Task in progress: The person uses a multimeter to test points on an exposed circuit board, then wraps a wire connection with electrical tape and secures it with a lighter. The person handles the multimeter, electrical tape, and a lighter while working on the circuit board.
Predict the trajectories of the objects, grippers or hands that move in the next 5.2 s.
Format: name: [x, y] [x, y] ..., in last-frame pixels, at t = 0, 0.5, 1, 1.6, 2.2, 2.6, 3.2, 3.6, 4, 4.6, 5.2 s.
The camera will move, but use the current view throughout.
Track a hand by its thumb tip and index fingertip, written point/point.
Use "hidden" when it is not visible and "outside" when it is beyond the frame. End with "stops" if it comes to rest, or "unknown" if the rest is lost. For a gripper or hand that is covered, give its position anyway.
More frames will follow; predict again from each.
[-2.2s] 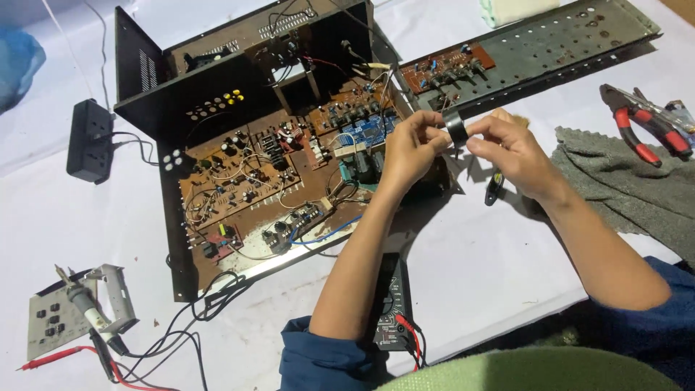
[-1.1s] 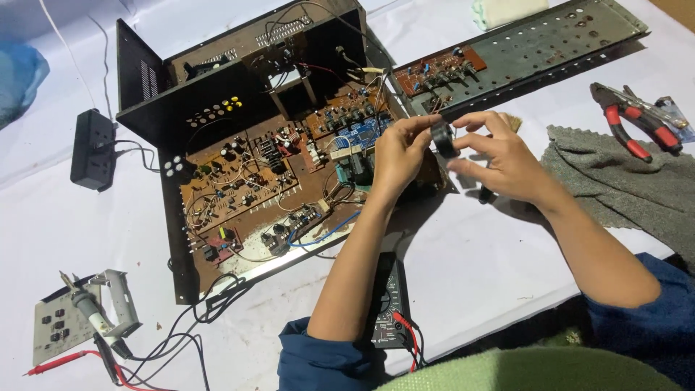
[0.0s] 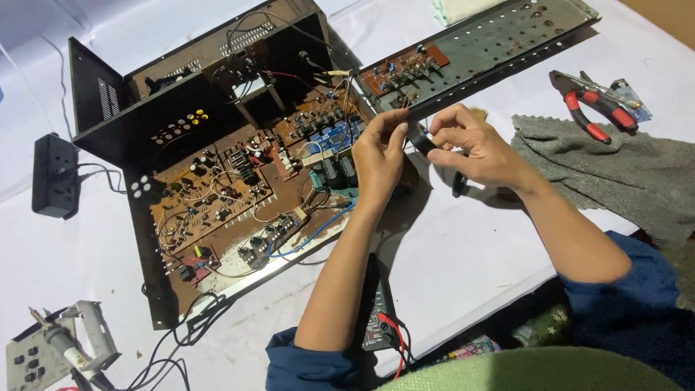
black electrical tape roll: [422, 143] [424, 144] [432, 148] [424, 143] [416, 133] [416, 148] [406, 135] [407, 141] [422, 144] [433, 141] [416, 156]
thin spliced wires: [406, 117] [406, 116] [402, 117] [400, 117] [405, 120] [405, 125] [393, 141] [401, 120] [406, 127] [405, 132] [402, 124]
left hand: [404, 126]/[405, 110] [406, 127]/[404, 111] [403, 126]/[397, 113] [397, 124]/[388, 117] [405, 135]/[404, 126] [410, 148]/[411, 138] [397, 133]/[404, 139] [394, 128]/[399, 130] [403, 139]/[397, 125] [408, 147]/[400, 129] [401, 131]/[399, 135]
right hand: [431, 158]/[436, 157] [444, 158]/[435, 155] [436, 165]/[441, 160] [430, 162]/[436, 155] [421, 147]/[418, 134] [415, 132]/[412, 138] [424, 153]/[417, 146] [429, 154]/[417, 149] [430, 148]/[423, 156] [440, 135]/[436, 155] [429, 172]/[427, 168]

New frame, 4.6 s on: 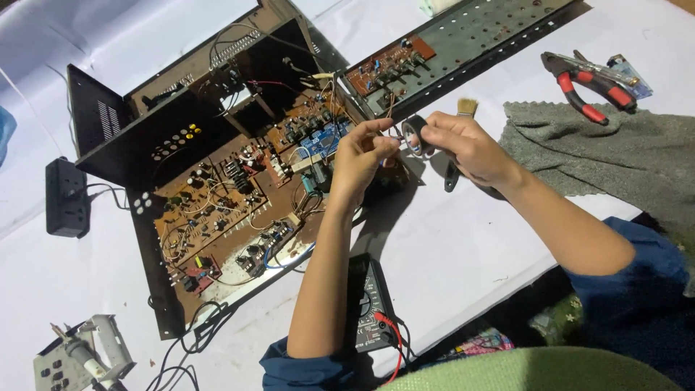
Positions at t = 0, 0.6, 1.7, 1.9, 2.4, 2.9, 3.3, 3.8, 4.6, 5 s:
black electrical tape roll: [417, 137] [405, 151] [410, 168] [387, 121] [391, 107] [405, 131] [420, 145] [424, 148] [401, 139] [397, 129]
thin spliced wires: [393, 128] [389, 120] [388, 131] [393, 142] [397, 131] [382, 126] [397, 134] [398, 138] [382, 129] [392, 143]
left hand: [396, 143]/[388, 125] [388, 127]/[388, 131] [401, 146]/[385, 133] [391, 147]/[390, 137] [395, 139]/[391, 130] [394, 148]/[395, 142] [395, 148]/[394, 135] [398, 148]/[387, 129] [398, 149]/[399, 142] [394, 150]/[395, 142]
right hand: [423, 130]/[422, 150] [419, 167]/[418, 163] [401, 137]/[399, 135] [409, 126]/[408, 128] [414, 128]/[405, 126] [415, 126]/[400, 125] [421, 140]/[410, 129] [419, 142]/[414, 132] [416, 130]/[405, 121] [407, 124]/[395, 136]

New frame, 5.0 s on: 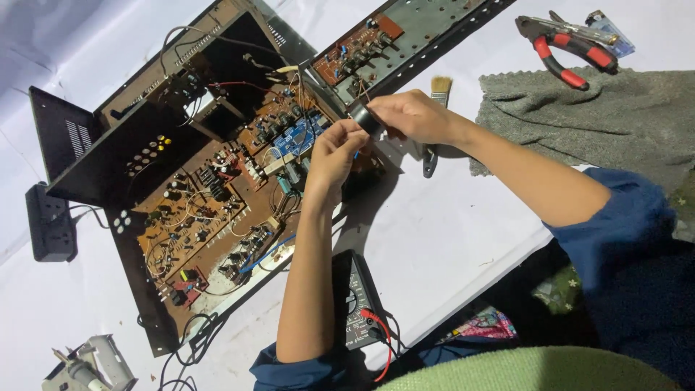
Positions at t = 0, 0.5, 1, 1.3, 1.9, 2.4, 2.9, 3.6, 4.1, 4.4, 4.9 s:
black electrical tape roll: [366, 116] [360, 111] [359, 108] [353, 106] [349, 111] [339, 107] [342, 107] [343, 102] [350, 100] [355, 99] [373, 103]
thin spliced wires: [364, 130] [370, 131] [371, 128] [369, 125] [364, 127] [362, 118] [364, 124] [364, 121] [371, 113] [373, 114] [377, 128]
left hand: [367, 138]/[367, 129] [363, 133]/[358, 120] [355, 114]/[362, 131] [341, 110]/[352, 125] [341, 113]/[349, 125] [350, 115]/[356, 125] [333, 113]/[342, 118] [342, 115]/[347, 118] [358, 116]/[357, 112] [365, 119]/[363, 113] [383, 134]/[375, 119]
right hand: [375, 110]/[366, 124] [370, 105]/[374, 125] [367, 100]/[376, 128] [377, 122]/[368, 103] [367, 129]/[367, 127] [364, 123]/[366, 128] [364, 121]/[367, 129] [368, 120]/[374, 127] [375, 115]/[372, 124] [375, 110]/[373, 119] [375, 116]/[377, 117]

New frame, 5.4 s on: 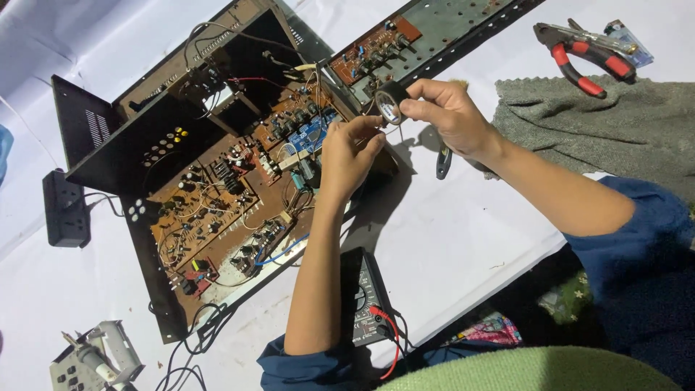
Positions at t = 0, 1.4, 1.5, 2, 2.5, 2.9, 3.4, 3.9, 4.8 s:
black electrical tape roll: [391, 105] [385, 118] [383, 115] [381, 127] [382, 130] [388, 134] [395, 141] [402, 135] [401, 130]
thin spliced wires: [380, 126] [379, 130] [377, 130] [372, 141] [399, 121] [377, 124] [383, 124] [384, 123] [381, 117]
left hand: [381, 139]/[380, 124] [383, 144]/[374, 128] [383, 143]/[373, 125] [377, 130]/[382, 132] [392, 137]/[384, 122] [394, 135]/[382, 112] [386, 132]/[384, 117] [383, 132]/[375, 125] [377, 132]/[378, 119]
right hand: [399, 104]/[397, 112] [392, 131]/[387, 124] [394, 134]/[385, 121] [413, 133]/[395, 138] [402, 121]/[400, 114] [391, 127]/[386, 114] [394, 139]/[389, 126] [409, 120]/[393, 113] [402, 122]/[399, 105]

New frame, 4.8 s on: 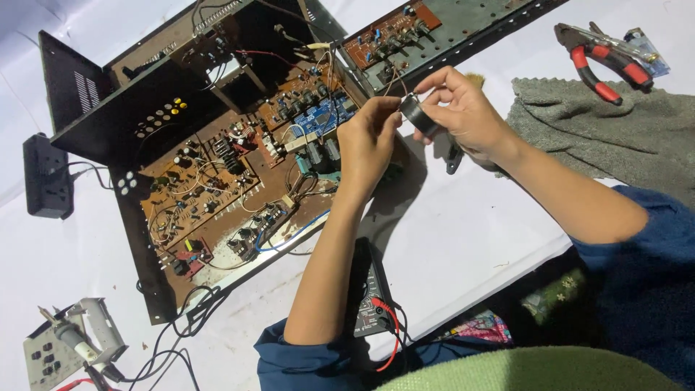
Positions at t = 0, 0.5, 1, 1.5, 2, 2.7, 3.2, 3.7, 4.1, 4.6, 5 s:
black electrical tape roll: [419, 117] [414, 121] [422, 121] [424, 120] [419, 123] [411, 112] [406, 110] [405, 118] [409, 114] [417, 117] [411, 119]
thin spliced wires: [401, 101] [403, 100] [404, 109] [412, 98] [401, 103] [385, 99] [381, 103] [381, 105] [383, 101] [389, 103] [388, 105]
left hand: [395, 116]/[397, 104] [396, 120]/[400, 108] [398, 124]/[401, 113] [401, 119]/[404, 104] [396, 111]/[397, 102] [383, 105]/[384, 97] [379, 107]/[380, 101] [379, 112]/[381, 108] [377, 111]/[376, 99] [386, 111]/[389, 109] [382, 111]/[383, 107]
right hand: [421, 108]/[419, 90] [420, 116]/[418, 95] [423, 112]/[420, 101] [426, 103]/[426, 99] [426, 122]/[422, 107] [419, 131]/[414, 112] [416, 104]/[420, 128] [417, 122]/[426, 133] [421, 115]/[427, 129] [421, 114]/[432, 130] [416, 118]/[431, 131]

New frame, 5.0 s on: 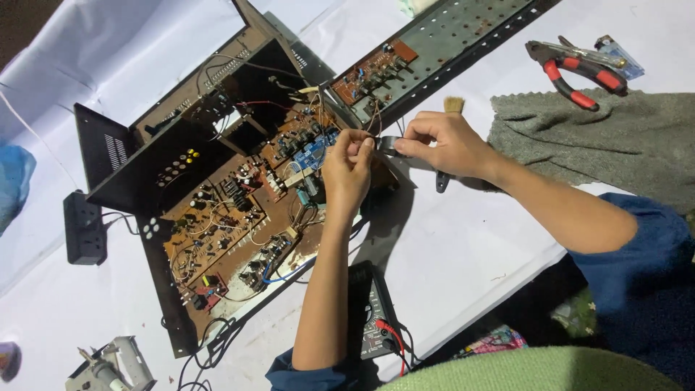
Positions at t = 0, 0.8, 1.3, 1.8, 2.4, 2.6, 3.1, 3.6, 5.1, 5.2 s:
black electrical tape roll: [392, 147] [391, 148] [390, 149] [389, 143] [375, 125] [372, 126] [364, 130] [365, 129] [388, 145] [393, 146]
left hand: [367, 141]/[369, 138] [365, 138]/[366, 136] [365, 139]/[363, 138] [376, 140]/[373, 145] [381, 144]/[379, 141] [381, 146]/[379, 141] [381, 150]/[375, 143] [375, 150]/[355, 143] [374, 151]/[376, 149] [372, 150]/[375, 148]
right hand: [395, 146]/[412, 155] [396, 149]/[409, 161] [398, 154]/[403, 161] [398, 147]/[386, 141] [389, 123]/[387, 120] [361, 136]/[380, 131] [370, 140]/[375, 136] [366, 131]/[372, 132] [396, 152]/[408, 158] [401, 157]/[408, 161]

